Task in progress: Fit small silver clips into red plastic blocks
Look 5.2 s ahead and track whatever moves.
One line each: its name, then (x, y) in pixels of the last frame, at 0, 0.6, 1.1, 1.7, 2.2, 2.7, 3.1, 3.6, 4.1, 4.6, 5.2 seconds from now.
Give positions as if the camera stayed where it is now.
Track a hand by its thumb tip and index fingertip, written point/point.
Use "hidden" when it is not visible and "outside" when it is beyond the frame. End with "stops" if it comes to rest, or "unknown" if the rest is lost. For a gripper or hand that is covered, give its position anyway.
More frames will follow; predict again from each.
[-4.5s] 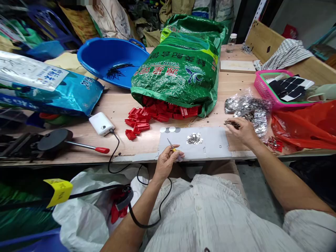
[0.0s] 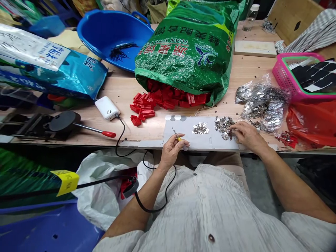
left hand: (184, 140)/(183, 136) (184, 141)/(184, 136) (184, 141)/(184, 136) (184, 141)/(184, 136) (187, 140)/(186, 141) (213, 137)/(215, 135) (212, 135)/(212, 134) (211, 135)/(212, 134) (222, 137)/(223, 137) (219, 138)/(222, 136) (221, 137)/(220, 137)
right hand: (233, 131)/(228, 130) (228, 130)/(227, 131) (227, 132)/(224, 133) (223, 130)/(222, 130) (220, 134)/(219, 134) (219, 136)/(218, 135) (222, 134)/(221, 134) (225, 131)/(223, 130) (229, 139)/(226, 137) (230, 140)/(228, 140) (232, 143)/(228, 144)

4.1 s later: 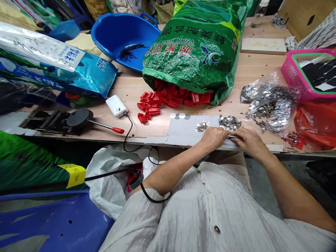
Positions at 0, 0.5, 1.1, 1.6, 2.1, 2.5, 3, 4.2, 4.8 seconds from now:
left hand: (225, 136)/(227, 136) (222, 137)/(225, 135) (224, 136)/(224, 136) (222, 141)/(221, 140) (231, 135)/(233, 133) (228, 134)/(228, 133) (228, 139)/(227, 141) (229, 134)/(230, 135) (229, 133)/(234, 131)
right hand: (233, 138)/(230, 137) (234, 139)/(231, 139) (235, 142)/(231, 143) (236, 136)/(236, 134) (237, 135)/(236, 134) (237, 136)/(234, 135) (237, 139)/(234, 138) (241, 129)/(235, 123) (243, 130)/(241, 130)

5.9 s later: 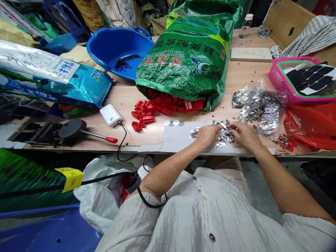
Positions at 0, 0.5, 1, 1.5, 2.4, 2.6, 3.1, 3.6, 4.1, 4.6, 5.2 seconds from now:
handful of small silver clips: (225, 134) (223, 133) (223, 133) (224, 133) (225, 133) (224, 132) (220, 133) (218, 134) stops
left hand: (217, 134)/(221, 130) (220, 140)/(223, 137) (222, 136)/(223, 136) (219, 130)/(221, 129) (220, 133)/(222, 132) (220, 133)/(223, 131) (213, 127)/(214, 124) (213, 130)/(215, 128) (213, 129)/(217, 126) stops
right hand: (230, 130)/(228, 128) (228, 134)/(228, 134) (228, 133)/(227, 133) (229, 132)/(227, 132) (230, 135)/(228, 135) (227, 137)/(226, 137) (229, 134)/(228, 135) (219, 131)/(219, 127) (222, 129)/(219, 126) (225, 129)/(223, 128) (223, 129)/(221, 129)

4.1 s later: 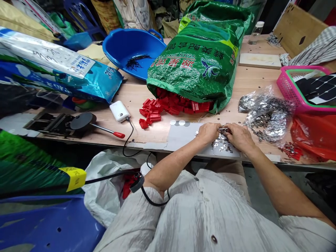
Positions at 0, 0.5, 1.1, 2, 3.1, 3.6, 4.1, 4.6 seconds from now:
left hand: (218, 131)/(222, 128) (218, 132)/(222, 130) (220, 130)/(220, 130) (213, 132)/(213, 131) (215, 131)/(215, 132) (213, 133)/(214, 131) (214, 132)/(215, 130) (201, 131)/(201, 129)
right hand: (227, 132)/(224, 129) (230, 133)/(228, 131) (227, 132)/(226, 132) (227, 132)/(227, 133) (226, 133)/(226, 133) (226, 130)/(224, 128) (226, 130)/(226, 130) (245, 131)/(242, 131)

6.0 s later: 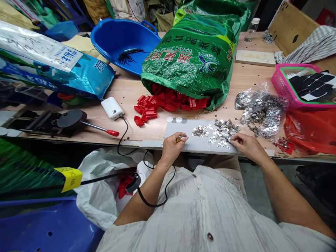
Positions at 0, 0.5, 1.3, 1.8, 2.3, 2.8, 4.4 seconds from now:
left hand: (186, 138)/(186, 138) (186, 138)/(186, 139) (184, 140)/(184, 140) (185, 141)/(186, 141) (186, 141)/(187, 141) (191, 142)/(191, 140) (162, 107)/(155, 101)
right hand: (232, 141)/(233, 142) (229, 130)/(228, 131) (228, 132)/(230, 133) (219, 128)/(217, 128) (219, 129)/(219, 129) (217, 132)/(216, 132) unknown

